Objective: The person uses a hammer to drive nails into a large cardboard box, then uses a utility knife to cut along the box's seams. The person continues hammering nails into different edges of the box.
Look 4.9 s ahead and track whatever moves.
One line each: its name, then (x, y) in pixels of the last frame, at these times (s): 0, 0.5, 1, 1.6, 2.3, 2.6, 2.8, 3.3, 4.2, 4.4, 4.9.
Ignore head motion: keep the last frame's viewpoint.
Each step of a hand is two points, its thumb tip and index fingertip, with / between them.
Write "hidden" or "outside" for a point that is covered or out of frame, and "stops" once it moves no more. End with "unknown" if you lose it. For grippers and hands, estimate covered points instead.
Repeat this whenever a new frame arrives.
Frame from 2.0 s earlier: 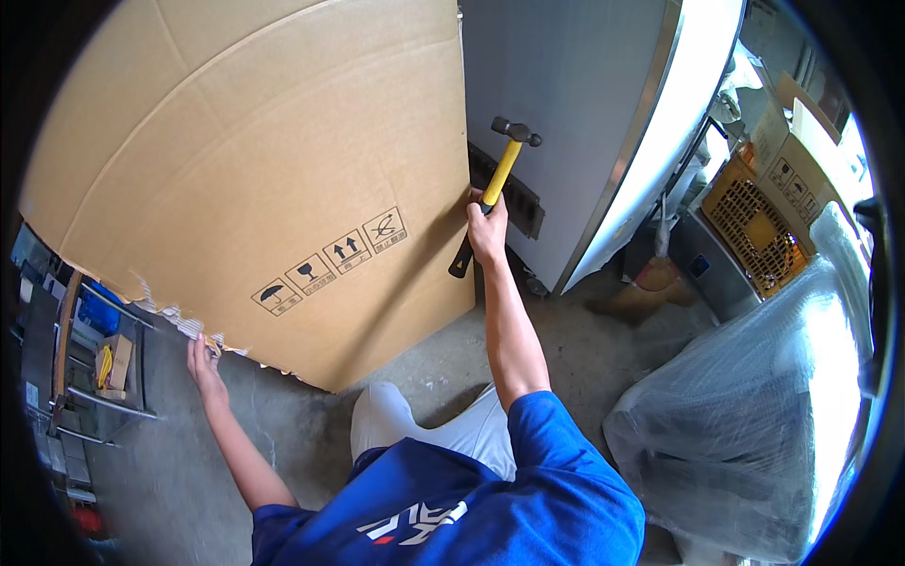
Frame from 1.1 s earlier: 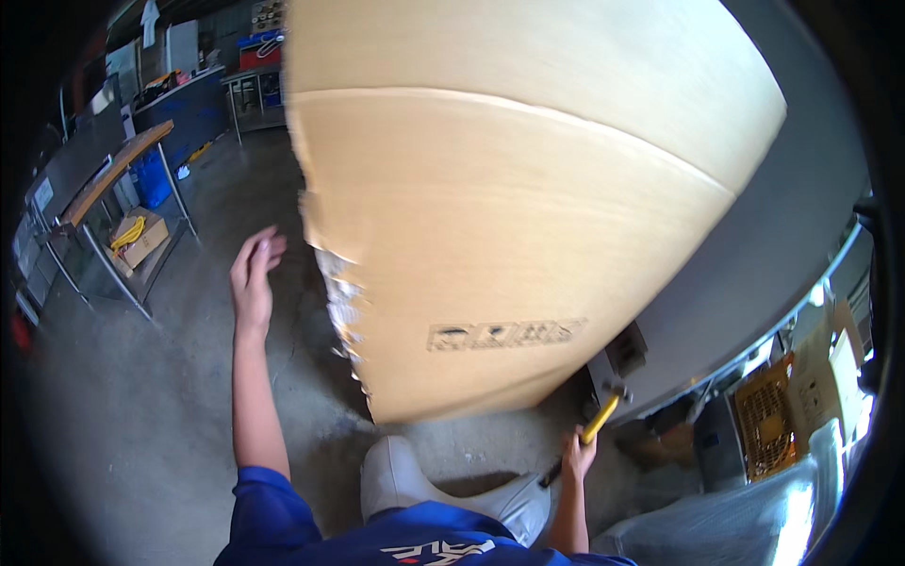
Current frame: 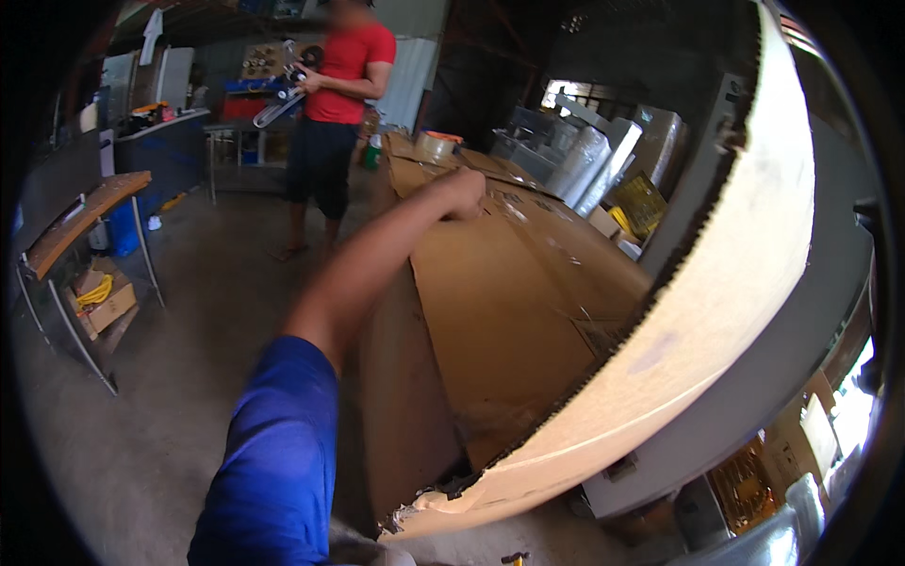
yellow-handled ball-peen hammer: (516, 560) outside outside outside outside outside outside outside outside (554, 554) (562, 487)
large cardboard sheet with a torn edge: (679, 340) (679, 340) (679, 340) (573, 448) (577, 477) (571, 481) (567, 469) (523, 409) (615, 440) (613, 417) (618, 398)
left hand: (477, 212)/(472, 208) (467, 155)/(458, 155) (335, 555)/(329, 543) (393, 530)/(393, 530) (400, 536)/(404, 536) (395, 538)/(399, 538) (409, 559)/(411, 559) (407, 533)/(405, 531) (434, 546)/(430, 546) (429, 524)/(424, 523) (421, 519)/(417, 517)
right hand: outside outside outside outside outside outside outside outside outside (530, 552)/(535, 553) (493, 473)/(525, 491)

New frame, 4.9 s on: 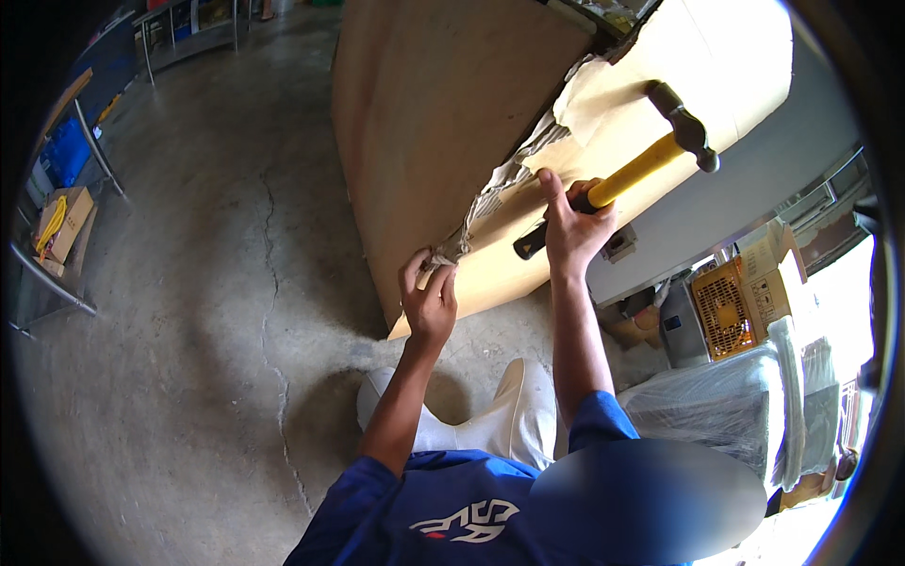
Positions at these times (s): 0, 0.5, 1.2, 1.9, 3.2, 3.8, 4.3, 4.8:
yellow-handled ball-peen hammer: (615, 185) (621, 177) (621, 178) (623, 176) (580, 206) outside (559, 34) hidden
large cardboard sheet with a torn edge: (636, 134) (657, 119) (630, 103) (585, 149) (626, 113) (752, 34) stops
left hand: (452, 269)/(449, 264) (436, 248)/(434, 249) (555, 131)/(559, 117) (473, 142)/(477, 131) (479, 471)/(466, 445) (97, 403)/(103, 375) (57, 317)/(66, 320) unknown
right hand: (544, 171)/(576, 197) (539, 177)/(574, 196) (532, 174)/(559, 195) (535, 158)/(550, 189) (521, 219)/(531, 216) (339, 31)/(368, 96) (560, 72)/(571, 83) (232, 41)/(232, 46)

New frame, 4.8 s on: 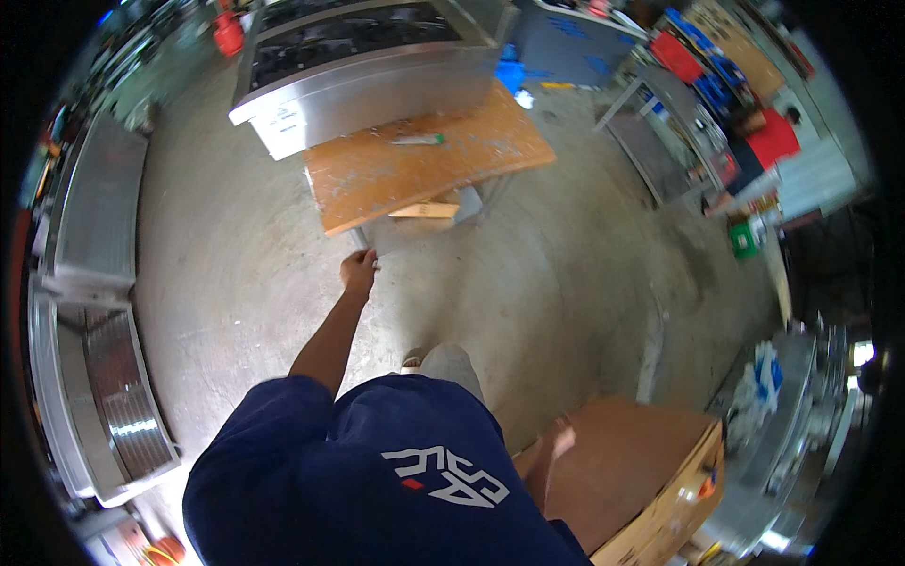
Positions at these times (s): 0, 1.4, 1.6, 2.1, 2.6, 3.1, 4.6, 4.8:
green utility knife: (419, 140) (238, 393) (243, 513) outside outside outside outside outside
left hand: (377, 252)/(378, 255) outside outside outside outside outside outside outside
right hand: (564, 429)/(566, 421) (234, 388)/(236, 380) (247, 510)/(250, 503) outside outside outside outside outside

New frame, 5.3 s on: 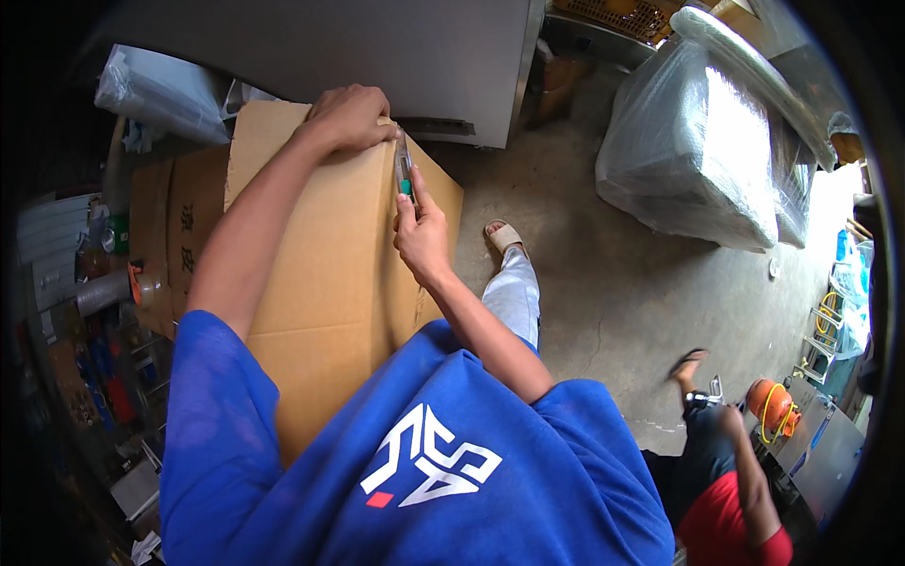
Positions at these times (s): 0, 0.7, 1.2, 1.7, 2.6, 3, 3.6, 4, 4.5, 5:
large cardboard sheet with a torn edge: (346, 262) (336, 285) (331, 275) (337, 280) (331, 315) (328, 330) (336, 362) (339, 370) (344, 348) (354, 333)
green utility knife: (404, 177) (406, 198) (410, 191) (407, 192) (400, 219) (398, 240) (392, 273) (387, 306) (380, 359) (379, 393)
left hand: (393, 135)/(375, 125) (346, 183)/(354, 110) (272, 363)/(279, 359) (274, 359)/(281, 360) unknown
right hand: (403, 197)/(413, 173) (400, 174)/(405, 167) (399, 160)/(398, 169) (399, 165)/(398, 172) (395, 190)/(396, 196) (391, 215)/(394, 220) (385, 252)/(390, 258) (380, 286)/(384, 289) (374, 349)/(378, 345) (371, 383)/(377, 382)

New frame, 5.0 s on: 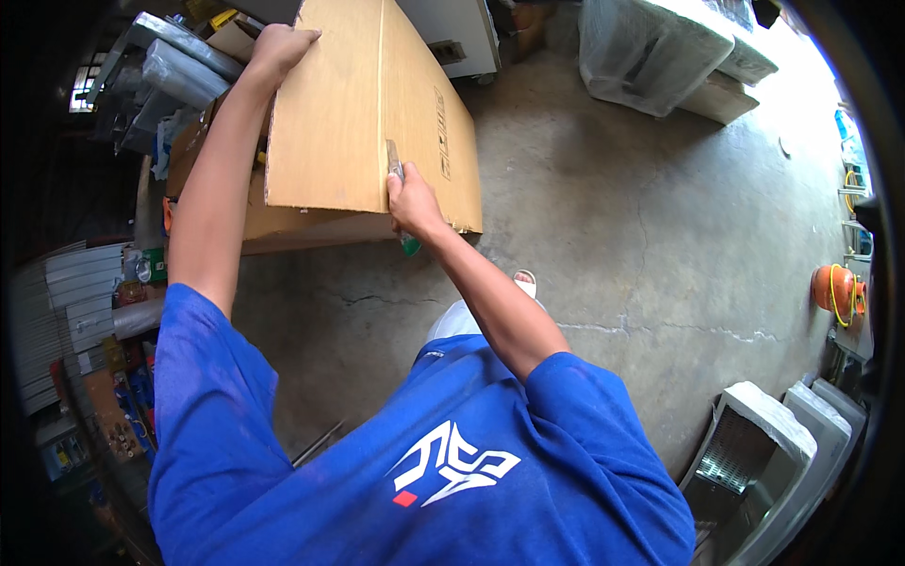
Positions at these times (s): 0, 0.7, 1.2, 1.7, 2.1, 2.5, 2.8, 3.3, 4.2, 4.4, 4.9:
yellow-handled ball-peen hammer: (262, 156) (262, 156) (262, 156) (262, 156) (262, 156) (262, 156) (262, 156) (262, 156) (280, 165) (269, 174) (262, 194)
large cardboard sheet with a torn edge: (371, 113) (368, 104) (380, 103) (381, 96) (372, 105) (383, 94) (384, 90) (381, 101) (374, 108) (375, 106) (375, 101)
green utility knife: (400, 195) (409, 219) (415, 235) (458, 294) (428, 160) (421, 170) (423, 168) (423, 103) (432, 104) (435, 103) (465, 99)
left hand: (319, 32)/(309, 45) (319, 11)/(307, 13) (326, 6)/(319, 10) (319, 47)/(298, 55) (345, 94)/(317, 74) (394, 102)/(367, 71) (394, 107)/(372, 73) (398, 99)/(379, 72) (309, 177)/(295, 165) (288, 176)/(276, 164) (417, 111)/(383, 87)
right hand: (390, 176)/(398, 184) (401, 200)/(409, 205) (404, 218)/(413, 223) (451, 267)/(452, 270) (419, 141)/(430, 148) (393, 154)/(412, 157) (403, 150)/(413, 154) (414, 86)/(418, 84) (400, 90)/(421, 95) (403, 89)/(425, 95) (445, 75)/(455, 88)

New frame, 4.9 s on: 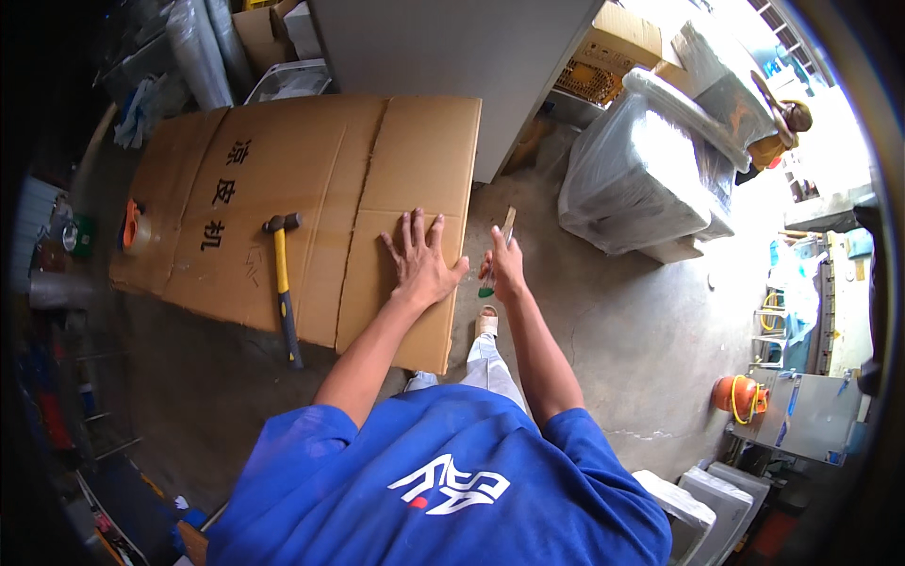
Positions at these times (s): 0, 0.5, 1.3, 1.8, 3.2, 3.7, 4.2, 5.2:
large cardboard sheet with a torn edge: (424, 226) (431, 216) (442, 203) (443, 203) (433, 236) (425, 238) (423, 243) (418, 250)
green utility knife: (499, 252) (480, 142) (465, 145) (461, 158) (465, 220) (460, 241) (459, 265) (449, 328)
left hand: (463, 257)/(436, 214) (457, 162)/(426, 122) (433, 123)/(420, 113) (429, 121)/(422, 105) (439, 202)/(428, 167) (432, 201)/(424, 166) (436, 193)/(426, 160) (445, 179)/(432, 148)
right hand: (492, 224)/(491, 234) (476, 126)/(472, 130) (456, 129)/(449, 131) (449, 144)/(453, 145) (467, 210)/(464, 192) (463, 229)/(457, 208) (462, 257)/(456, 232) (450, 322)/(450, 293)

